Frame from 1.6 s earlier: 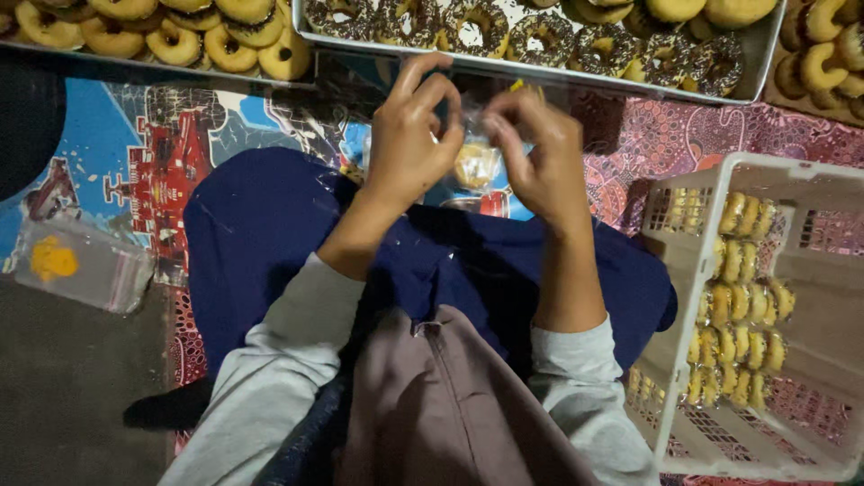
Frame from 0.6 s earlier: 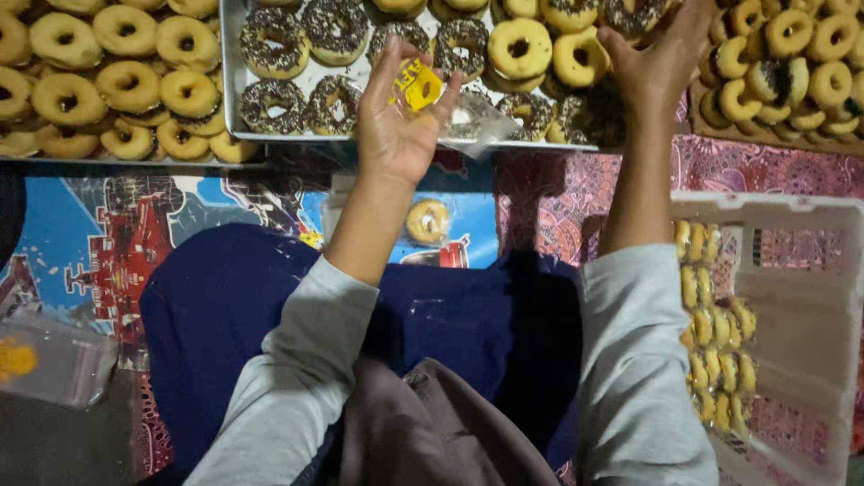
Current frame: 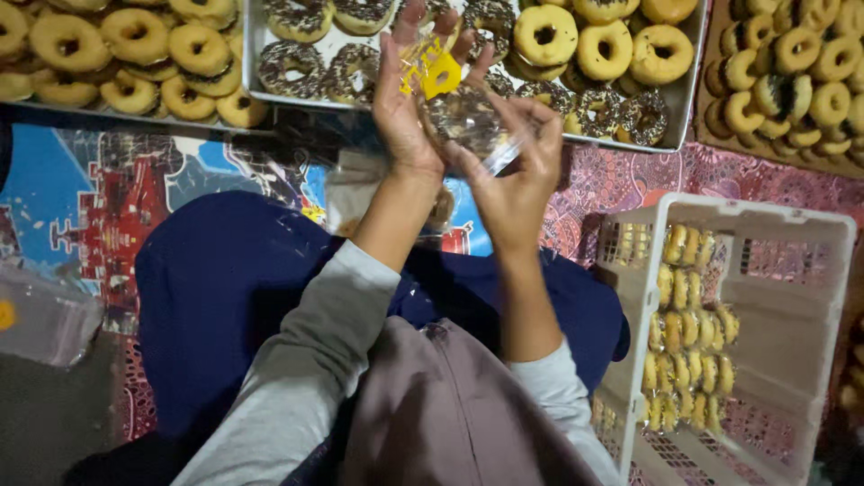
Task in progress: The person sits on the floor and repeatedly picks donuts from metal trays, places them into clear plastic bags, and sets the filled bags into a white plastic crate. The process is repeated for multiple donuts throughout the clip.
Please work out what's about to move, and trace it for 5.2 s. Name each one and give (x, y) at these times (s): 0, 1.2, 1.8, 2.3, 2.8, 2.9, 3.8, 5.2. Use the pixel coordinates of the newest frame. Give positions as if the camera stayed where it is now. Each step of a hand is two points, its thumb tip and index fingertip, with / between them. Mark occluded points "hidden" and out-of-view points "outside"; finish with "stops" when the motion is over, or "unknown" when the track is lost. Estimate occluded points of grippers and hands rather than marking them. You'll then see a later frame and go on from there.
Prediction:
donut wrapped in clear plastic: (440, 207) (440, 207) (440, 207) (440, 207) (440, 207) (440, 207) (456, 202) (748, 282)
clear bag with yellow logo: (450, 94) (269, 263) (238, 246) (264, 260) (278, 242) (287, 235) (463, 187) (757, 285)
chocolate sprinkle donut: (464, 119) hidden (244, 249) (264, 270) (278, 242) (287, 235) (465, 187) (757, 285)
left hand: (385, 54)/(426, 31) (255, 263)/(264, 255) (206, 254)/(201, 222) (214, 252)/(237, 243) (249, 260)/(247, 275) (270, 259)/(266, 270) (428, 184)/(426, 188) (343, 158)/(334, 144)
right hand: (458, 153)/(501, 102) (274, 245)/(244, 214) (274, 280)/(265, 232) (296, 237)/(277, 227) (323, 243)/(322, 247) (336, 235)/(338, 228) (468, 178)/(480, 179) (731, 281)/(754, 279)

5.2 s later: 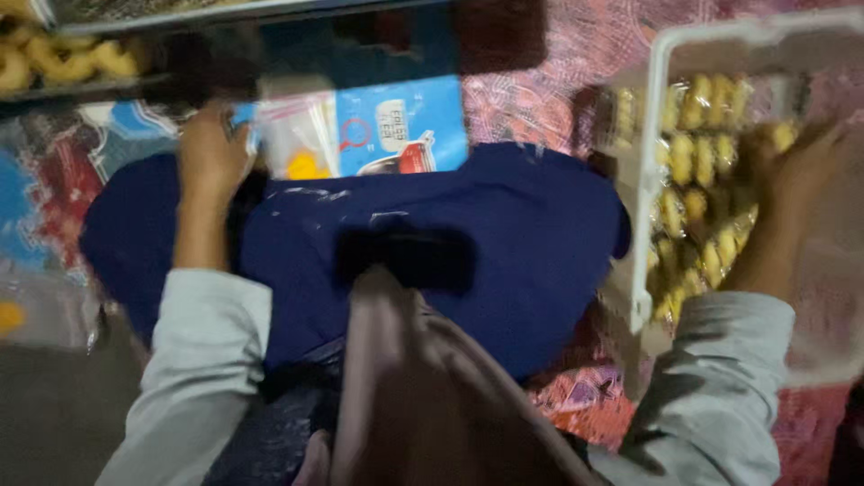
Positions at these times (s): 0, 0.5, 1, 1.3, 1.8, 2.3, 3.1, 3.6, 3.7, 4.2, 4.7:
clear bag with yellow logo: (300, 135) (300, 135) (300, 145) (259, 154) (225, 95) (182, 95) (116, 79) (135, 274) (140, 285) (133, 292) (205, 275)
chocolate sprinkle donut: hidden hidden hidden hidden hidden outside (197, 86) (182, 272) (184, 288) (173, 289) (229, 277)
left hand: (247, 126)/(232, 114) (282, 141)/(284, 123) (300, 147)/(302, 139) (234, 121)/(159, 96) (262, 143)/(227, 124) (118, 67)/(147, 65) (167, 127)/(133, 58) (121, 252)/(135, 237) (121, 257)/(138, 242) (109, 281)/(125, 259) (146, 259)/(178, 246)
right hand: (760, 142)/(793, 131) (700, 108)/(726, 95) (316, 113)/(327, 87) (309, 113)/(311, 108) (286, 142)/(265, 111) outside (181, 117)/(161, 37) (153, 245)/(149, 236) (154, 269)/(161, 265) (202, 221)/(178, 188) (197, 223)/(189, 229)

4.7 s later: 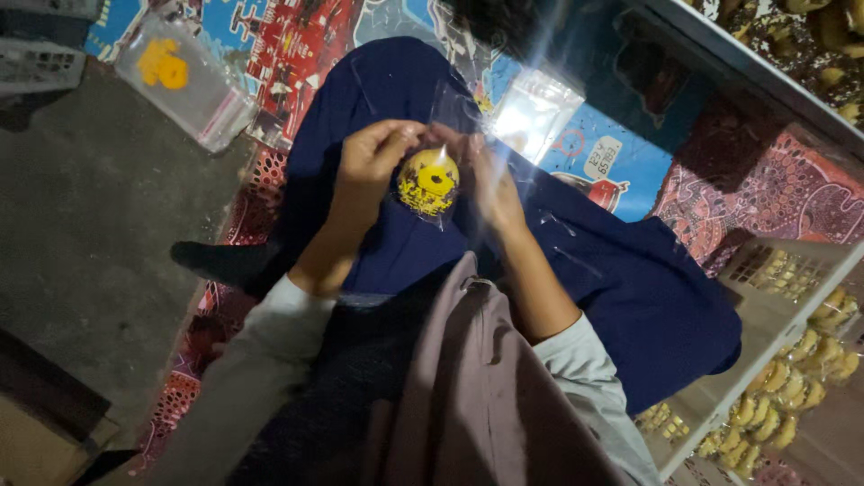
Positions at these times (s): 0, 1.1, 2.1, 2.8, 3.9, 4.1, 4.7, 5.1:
clear bag with yellow logo: (432, 169) (609, 158) hidden (608, 167) stops
chocolate sprinkle donut: (428, 181) (609, 158) hidden (608, 167) stops
clear bag with yellow logo: (533, 115) (556, 110) (658, 99) (669, 8) (548, 72) (459, 149) (432, 162) (428, 172)
chocolate sprinkle donut: hidden hidden hidden outside (560, 85) (451, 164) (425, 178) (423, 183)
left hand: (402, 119)/(423, 127) (538, 117)/(551, 92) (606, 79)/(611, 70) outside (547, 162)/(566, 120) (446, 133)/(453, 126) (419, 149)/(428, 139) (378, 114)/(390, 98)
right hand: (479, 127)/(438, 120) (648, 123)/(652, 129) (654, 106)/(677, 78) (804, 24)/outside (567, 128)/(580, 78) (486, 144)/(491, 132) (458, 122)/(459, 63) (453, 153)/(432, 133)

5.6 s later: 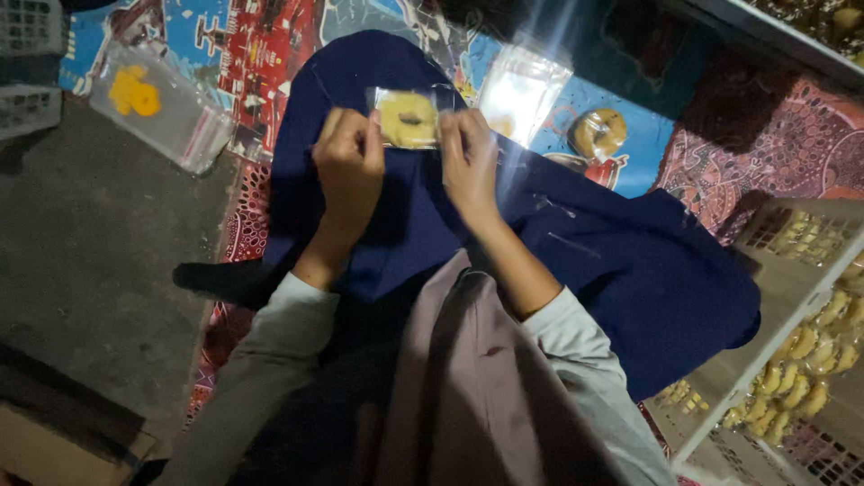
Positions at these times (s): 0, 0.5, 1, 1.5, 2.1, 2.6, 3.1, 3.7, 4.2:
clear bag with yellow logo: (408, 119) (609, 107) (608, 122) stops
chocolate sprinkle donut: (408, 120) (609, 107) (608, 122) stops
clear bag with yellow logo: (520, 94) (521, 70) (553, 72) (623, 31) outside outside (448, 98) (395, 134) (378, 134)
chocolate sprinkle donut: hidden hidden hidden hidden (846, 39) outside (443, 107) (404, 129) (378, 143)
left hand: (378, 108)/(372, 127) (509, 77)/(517, 61) (569, 27)/outside outside outside outside (433, 96)/(438, 80) (372, 121)/(381, 105) (320, 97)/(336, 84)
right hand: (453, 115)/(451, 130) (644, 90)/(663, 84) (594, 50)/(598, 37) (622, 85)/(632, 52) (777, 72)/outside (624, 47)/outside (478, 106)/(481, 84) (411, 92)/(398, 41) (406, 137)/(394, 112)

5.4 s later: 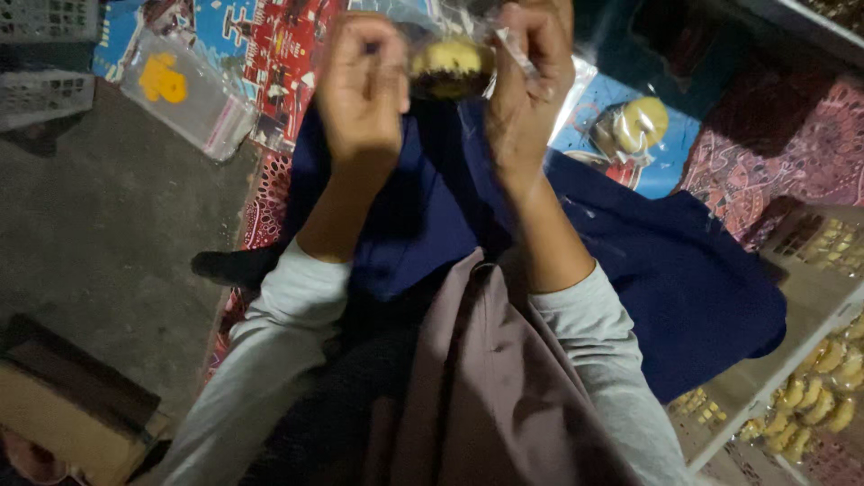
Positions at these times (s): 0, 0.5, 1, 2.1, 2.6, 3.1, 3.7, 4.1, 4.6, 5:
clear bag with yellow logo: (620, 134) (620, 134) (685, 126) hidden hidden hidden hidden hidden hidden hidden
chocolate sprinkle donut: (620, 134) (620, 134) (685, 126) hidden hidden hidden hidden hidden hidden hidden
clear bag with yellow logo: (641, 121) (641, 121) (699, 121) hidden hidden hidden hidden hidden hidden hidden
chocolate sprinkle donut: (641, 121) (641, 121) (699, 121) hidden hidden hidden hidden hidden hidden hidden
clear bag with yellow logo: (452, 57) (425, 134) (689, 116) hidden hidden hidden hidden hidden hidden hidden
chocolate sprinkle donut: (451, 68) (424, 133) (689, 116) hidden hidden hidden hidden hidden hidden hidden
clear bag with yellow logo: hidden hidden (593, 73) (593, 73) (539, 60) (651, 62) (781, 84) (853, 52) outside outside
left hand: (391, 53)/(395, 57) (392, 152)/(385, 159) (654, 85)/(633, 78) (546, 36)/(543, 11) (486, 73)/(501, 39) (582, 46)/(581, 36) (718, 89)/(749, 26) (734, 98)/(776, 60) outside outside
right hand: (499, 32)/(494, 42) (487, 121)/(490, 128) (703, 115)/(703, 107) (827, 199)/outside outside outside (760, 75)/(761, 66) (740, 109)/(774, 66) outside outside

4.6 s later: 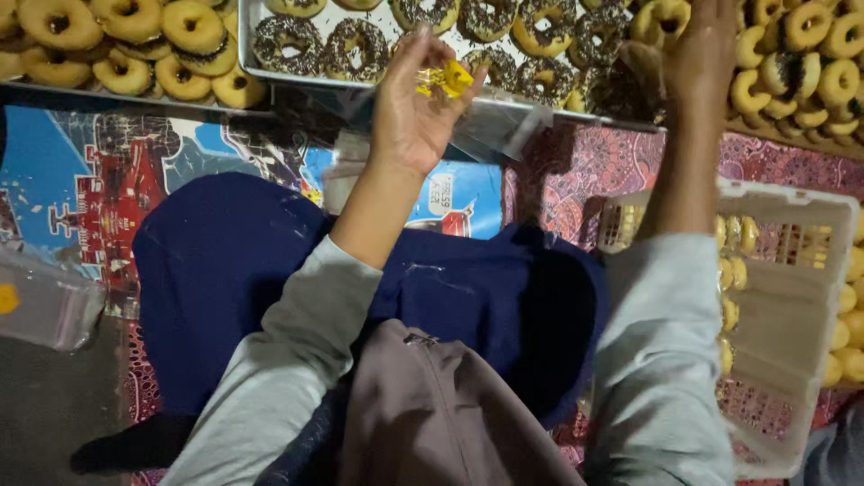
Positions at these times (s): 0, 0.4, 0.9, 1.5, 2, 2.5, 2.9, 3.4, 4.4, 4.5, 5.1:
clear bag with yellow logo: (470, 101) (437, 59) (413, 91) (403, 110) (405, 129) (229, 275) (228, 293) (212, 257) (416, 146) (438, 154) hidden
chocolate sprinkle donut: hidden (579, 128) (464, 128) (444, 133) (427, 137) (274, 271) (278, 281) (241, 249) (424, 145) (444, 154) hidden
left hand: (421, 44)/(432, 55) (364, 34)/(402, 40) (363, 44)/(397, 59) (342, 56)/(386, 21) (406, 179)/(384, 108) (248, 230)/(264, 223) (263, 239)/(274, 237) (203, 241)/(201, 223) (367, 154)/(361, 142) (368, 157)/(369, 141) (359, 121)/(332, 79)
right hand: (633, 46)/outside (572, 143)/(604, 87) (468, 162)/(493, 113) (438, 153)/(459, 123) (414, 165)/(437, 117) (295, 229)/(290, 230) (273, 230)/(239, 205) (284, 239)/(278, 212) (429, 137)/(431, 132) (449, 138)/(462, 126) (387, 143)/(390, 119)

